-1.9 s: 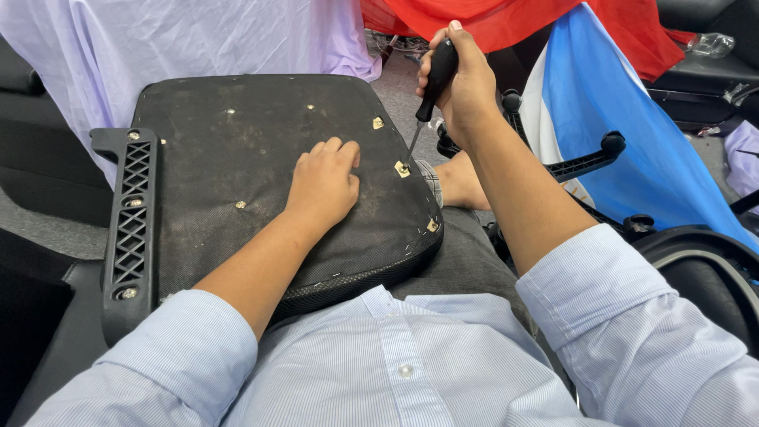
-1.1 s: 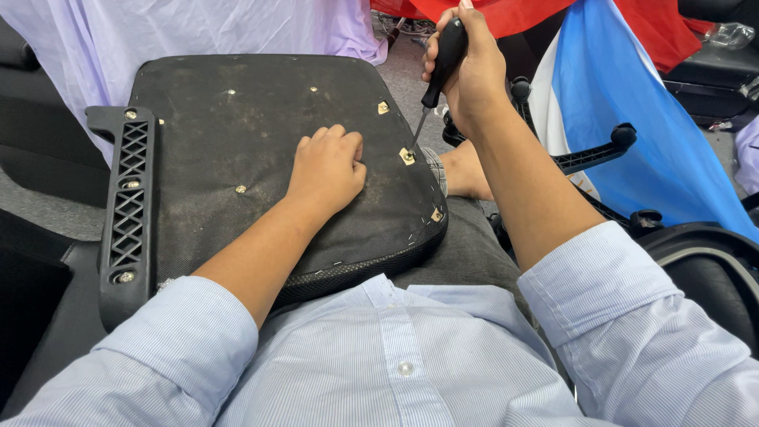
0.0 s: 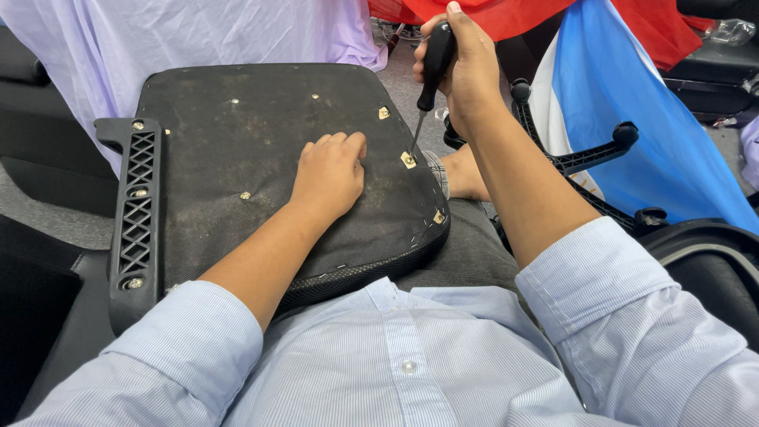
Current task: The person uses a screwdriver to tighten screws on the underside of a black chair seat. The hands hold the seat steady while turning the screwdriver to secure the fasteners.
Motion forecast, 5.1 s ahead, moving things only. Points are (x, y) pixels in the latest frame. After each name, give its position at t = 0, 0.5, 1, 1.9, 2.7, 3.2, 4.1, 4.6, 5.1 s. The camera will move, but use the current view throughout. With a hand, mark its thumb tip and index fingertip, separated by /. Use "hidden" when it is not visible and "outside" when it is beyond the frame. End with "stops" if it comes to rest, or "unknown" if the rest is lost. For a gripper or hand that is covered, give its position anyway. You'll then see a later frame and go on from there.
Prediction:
right hand: (456, 9)/(427, 36) (453, 11)/(441, 33) (463, 11)/(430, 35) (460, 13)/(429, 36) (451, 11)/(433, 31) (458, 10)/(439, 41) (461, 14)/(441, 43) (460, 14)/(442, 41) (467, 20)/(452, 44)

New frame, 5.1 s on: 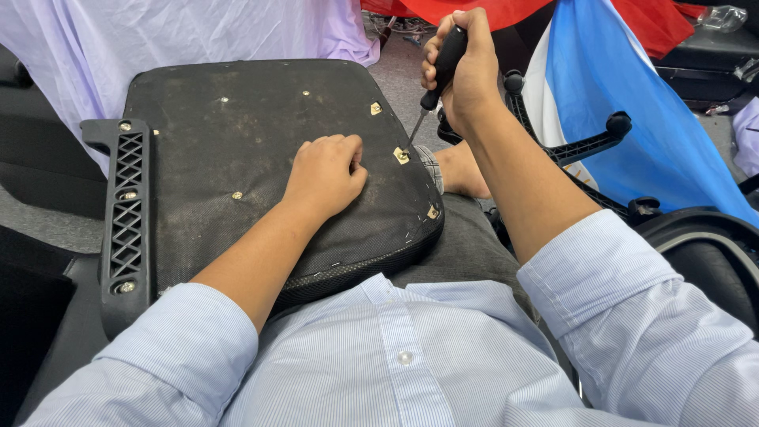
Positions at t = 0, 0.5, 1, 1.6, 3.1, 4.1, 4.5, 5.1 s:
black-handled screwdriver: (435, 87) (433, 83) (413, 86) (428, 83) (427, 86) (427, 87) (431, 86) (435, 86)
right hand: (462, 13)/(447, 38) outside/(440, 31) (418, 8)/(420, 25) (455, 3)/(434, 23) (450, 13)/(432, 37) (448, 12)/(429, 41) (456, 10)/(436, 41) (462, 5)/(447, 29)

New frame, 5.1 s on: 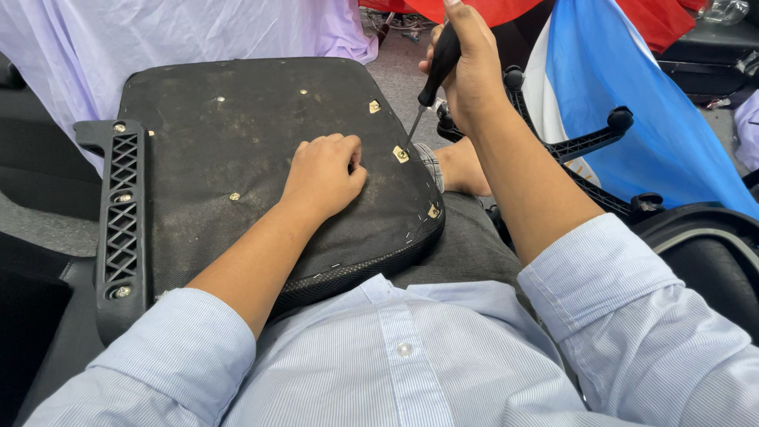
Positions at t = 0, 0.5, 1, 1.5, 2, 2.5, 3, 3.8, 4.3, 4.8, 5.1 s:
black-handled screwdriver: (432, 83) (429, 81) (416, 80) (421, 82) (425, 83) (420, 81) (421, 82) (423, 84) (427, 84) (418, 84) (425, 85)
right hand: outside/(444, 25) outside/(431, 30) outside/(412, 25) outside/(415, 24) (448, 2)/(431, 27) (447, 1)/(418, 20) (451, 3)/(428, 20) (441, 3)/(435, 28) outside/(430, 30) (437, 2)/(415, 31) (451, 0)/(429, 35)

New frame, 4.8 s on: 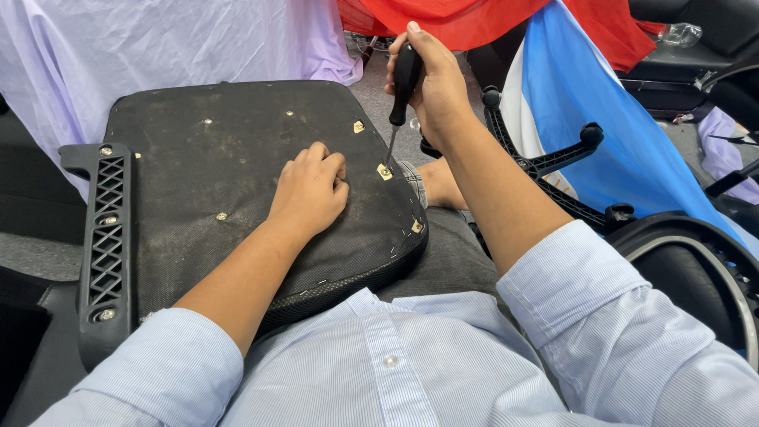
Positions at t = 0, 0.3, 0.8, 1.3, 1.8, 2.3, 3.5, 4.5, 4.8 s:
right hand: (416, 26)/(396, 52) (430, 24)/(410, 56) (419, 32)/(403, 54) (430, 28)/(417, 59) (427, 30)/(402, 54) (423, 29)/(399, 53) (409, 28)/(386, 40) (399, 37)/(402, 54) (403, 32)/(380, 49)

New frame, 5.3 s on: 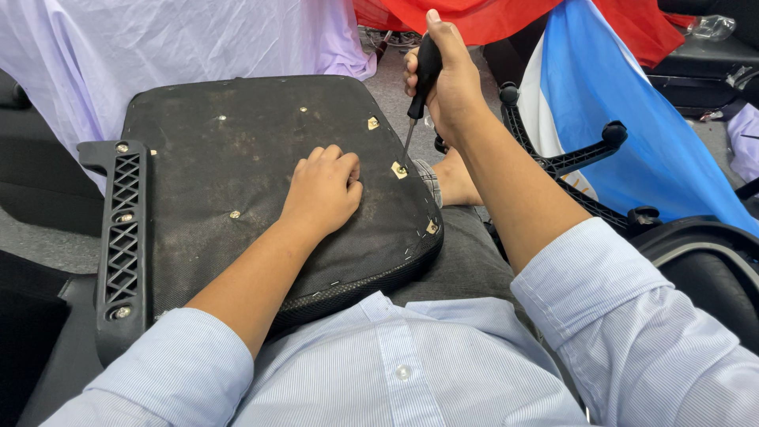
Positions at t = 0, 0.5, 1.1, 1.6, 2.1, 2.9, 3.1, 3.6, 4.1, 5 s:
right hand: (439, 15)/(425, 42) (441, 19)/(414, 37) (436, 19)/(427, 41) (445, 14)/(419, 45) (438, 22)/(428, 47) (445, 19)/(435, 42) (434, 22)/(429, 47) (441, 19)/(409, 36) (430, 19)/(422, 43) (458, 20)/(431, 54)

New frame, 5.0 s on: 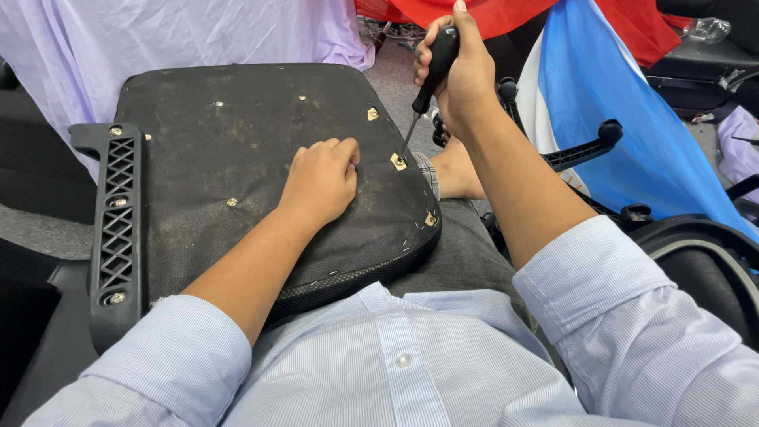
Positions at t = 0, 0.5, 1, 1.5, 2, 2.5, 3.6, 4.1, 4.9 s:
right hand: (462, 6)/(433, 41) (458, 7)/(443, 31) (447, 10)/(438, 33) (444, 3)/(412, 29) (444, 5)/(433, 27) (448, 6)/(423, 26) (445, 7)/(439, 14) (431, 13)/(429, 30) (447, 10)/(420, 38)

